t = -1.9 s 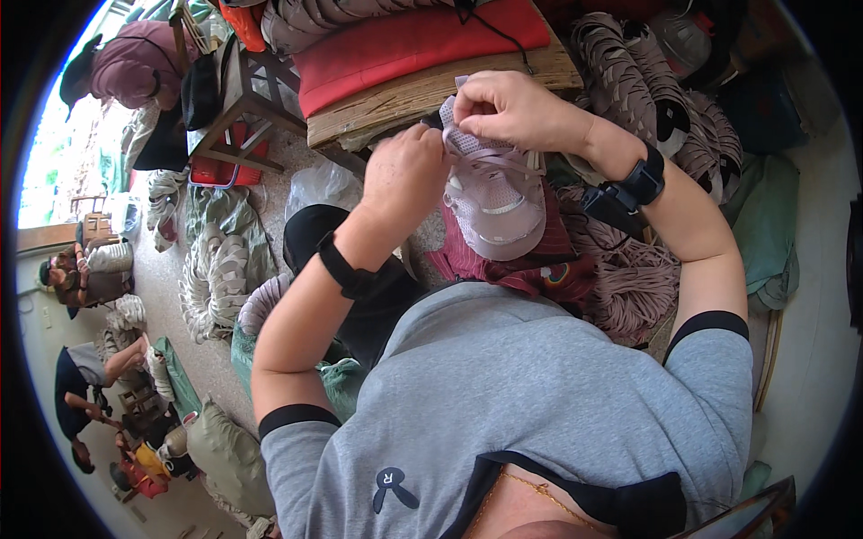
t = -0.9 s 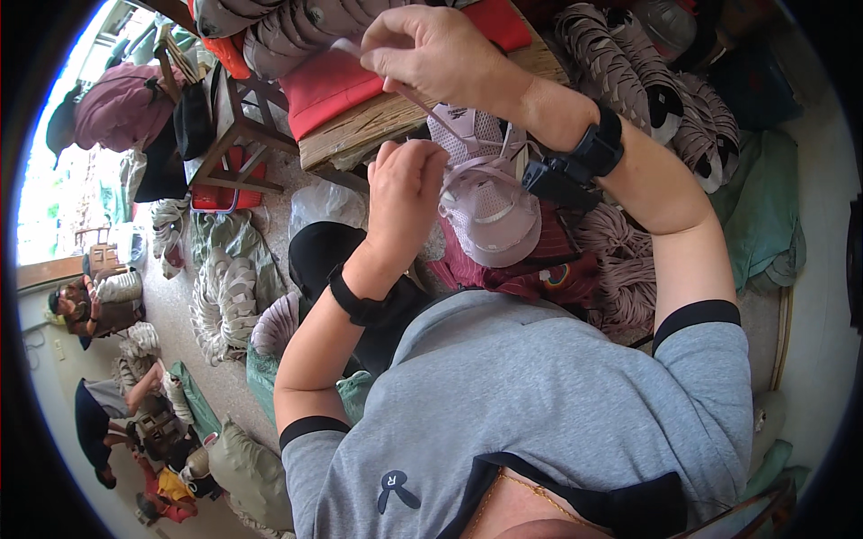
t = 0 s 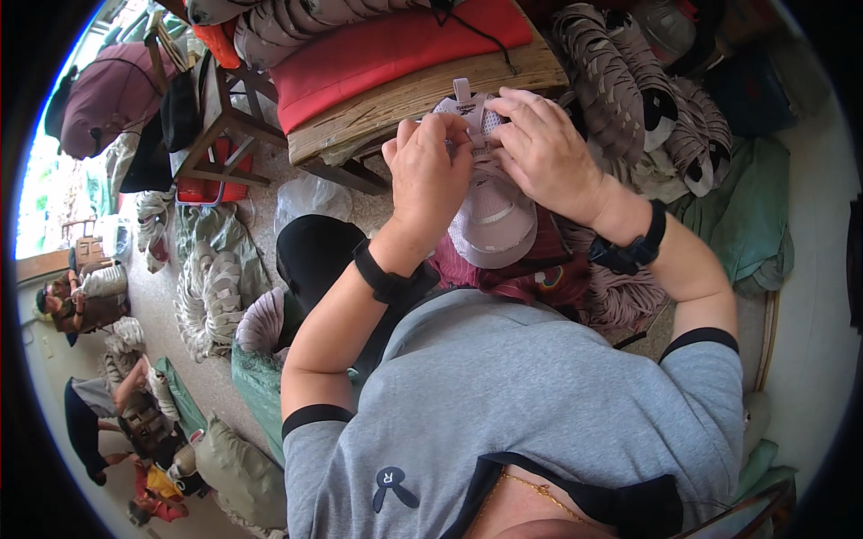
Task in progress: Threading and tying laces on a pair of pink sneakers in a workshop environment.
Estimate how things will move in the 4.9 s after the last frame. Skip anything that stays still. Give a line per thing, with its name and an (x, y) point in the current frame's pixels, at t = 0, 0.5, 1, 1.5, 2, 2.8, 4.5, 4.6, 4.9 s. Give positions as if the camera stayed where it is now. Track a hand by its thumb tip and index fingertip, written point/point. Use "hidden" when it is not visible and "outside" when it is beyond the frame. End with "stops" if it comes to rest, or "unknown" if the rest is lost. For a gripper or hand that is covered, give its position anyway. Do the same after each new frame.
left hand: (463, 149)/(458, 129) (461, 150)/(458, 142) (461, 145)/(459, 137) (459, 151)/(462, 140) (459, 147)/(459, 138) (422, 142)/(413, 135) (436, 154)/(423, 141) (435, 154)/(421, 141) (422, 155)/(411, 141)
right hand: (507, 150)/(502, 134) (495, 142)/(497, 130) (494, 143)/(496, 130) (491, 142)/(492, 130) (489, 139)/(490, 132) (554, 110)/(558, 105) (515, 133)/(516, 128) (515, 132)/(515, 127) (514, 129)/(517, 120)

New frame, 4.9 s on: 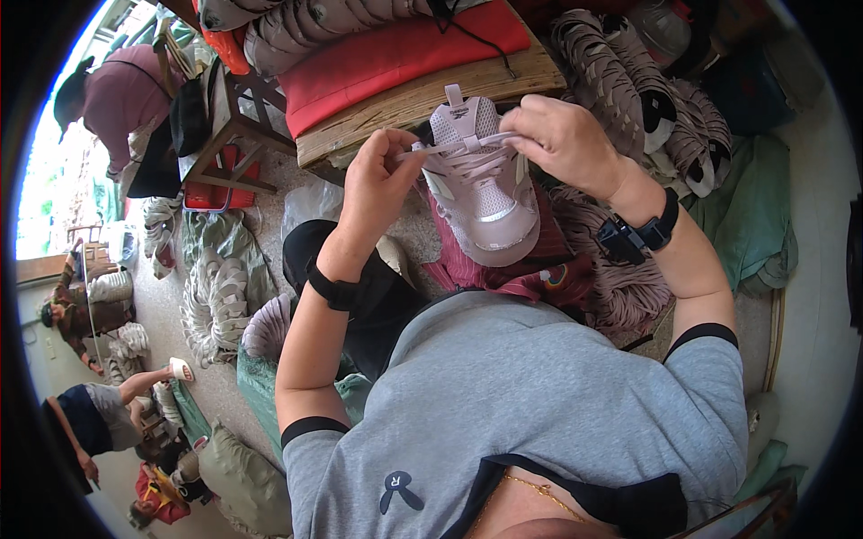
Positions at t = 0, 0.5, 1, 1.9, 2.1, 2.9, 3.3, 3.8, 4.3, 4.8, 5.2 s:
pink sneaker upper: (481, 182) (480, 182) (479, 182) (481, 182) (481, 181) (482, 181) (483, 179) (482, 181) (460, 206) (474, 188) (487, 189)
pink shoelace: (476, 156) (473, 155) (470, 152) (475, 162) (475, 161) (474, 162) (474, 160) (475, 161) (462, 173) (464, 162) (507, 159)
left hand: (425, 158)/(414, 144) (393, 177)/(389, 179) (274, 174)/(281, 180) (420, 164)/(423, 166) (426, 164)/(428, 171) (415, 156)/(421, 140) (415, 164)/(424, 141) (443, 150)/(440, 147) (506, 86)/(521, 93) (474, 73)/(481, 65) (511, 144)/(514, 138)
right hand: (512, 129)/(515, 121) (544, 104)/(552, 131) (625, 73)/(597, 62) (526, 137)/(523, 140) (526, 133)/(529, 136) (521, 135)/(520, 123) (525, 136)/(515, 120) (493, 124)/(502, 130) (496, 33)/(481, 36) (473, 99)/(451, 116) (572, 66)/(543, 76)

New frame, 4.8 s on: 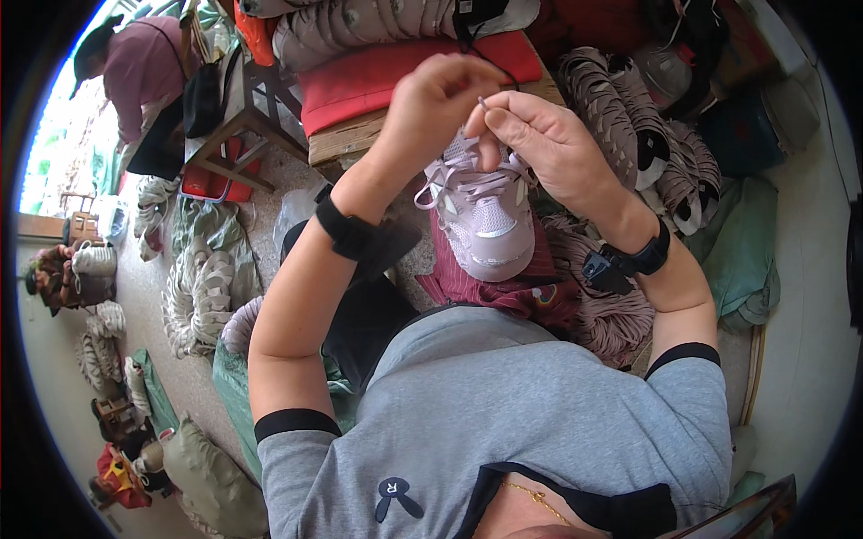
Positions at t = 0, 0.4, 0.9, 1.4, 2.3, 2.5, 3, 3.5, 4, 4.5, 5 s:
pink sneaker upper: (483, 202) (489, 208) (485, 201) (482, 200) (484, 202) (482, 203) (485, 201) (484, 217) (490, 194) (579, 258) (529, 306)
pink shoelace: (475, 178) (512, 181) (482, 178) (470, 178) (486, 178) (482, 180) (473, 180) (452, 189) (495, 170) stops
left hand: (495, 97)/(502, 90) (516, 168)/(519, 163) (432, 128)/(444, 116) (390, 174)/(400, 159) (426, 164)/(435, 188) (428, 157)/(434, 180) (435, 159)/(431, 182) (430, 161)/(430, 181) (432, 137)/(447, 143) (530, 224)/(548, 177) (474, 289)/(506, 239)
right hand: (495, 119)/(472, 132) (585, 100)/(558, 107) (534, 156)/(530, 160) (524, 154)/(532, 154) (510, 147)/(520, 145) (491, 137)/(500, 135) (456, 143)/(451, 137) (452, 160)/(458, 158) (519, 118)/(506, 144) (665, 171)/(607, 176) (568, 303)/(533, 260)

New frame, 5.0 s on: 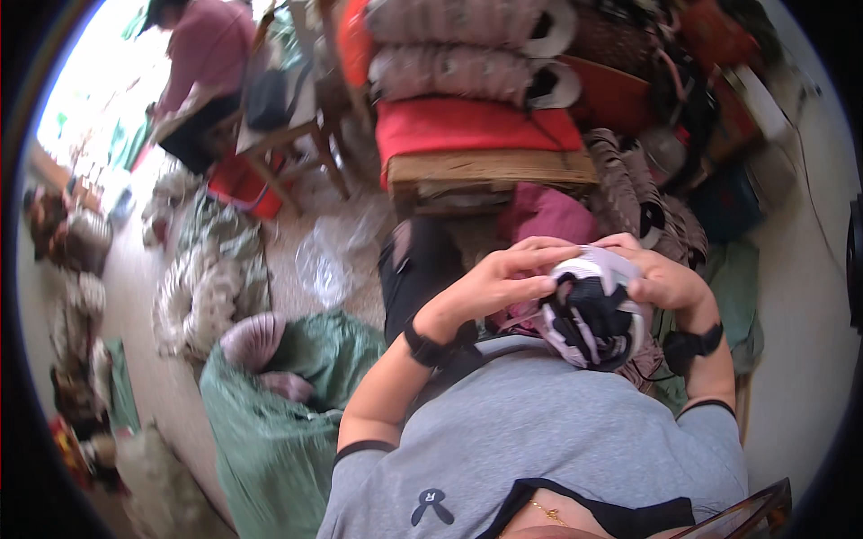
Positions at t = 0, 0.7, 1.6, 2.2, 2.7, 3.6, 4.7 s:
pink sneaker upper: (593, 307) (660, 167) (589, 104) (577, 39) (575, 45) (582, 47) (582, 47)
black cord: (552, 131) (552, 131) (552, 131) (552, 131) (552, 131) (560, 77) (533, 101)
left hand: (556, 289)/(577, 255) (537, 146)/(534, 136) (538, 86)/(546, 76) (540, 110)/(556, 103) (526, 75)/(529, 68) (523, 71)/(531, 67) (540, 71)/(550, 67)
right hand: (628, 296)/(589, 277) (680, 153)/(636, 141) (583, 73)/(559, 76) (539, 21)/(529, 28) (541, 32)/(535, 43) (575, 50)/(566, 51) (544, 128)/(531, 133)

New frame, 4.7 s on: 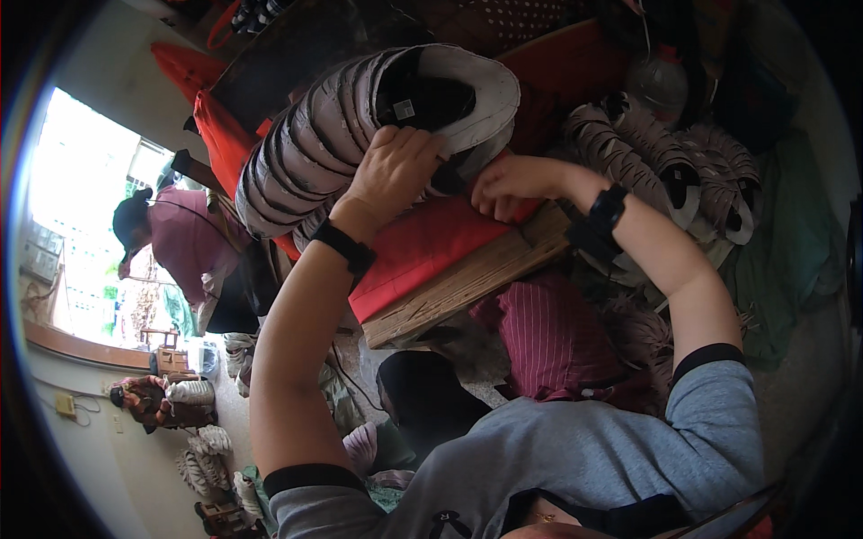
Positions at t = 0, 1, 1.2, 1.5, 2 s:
black cord: (456, 182) (534, 160) (484, 210) (475, 226) (478, 213)
left hand: (431, 159)/(440, 142) (448, 169)/(449, 167) (442, 173)/(444, 173) (440, 176)/(442, 172) (431, 167)/(437, 166)
right hand: (481, 211)/(475, 221) (495, 147)/(489, 169) (488, 232)/(487, 224) (478, 156)/(464, 136) (489, 150)/(477, 142)

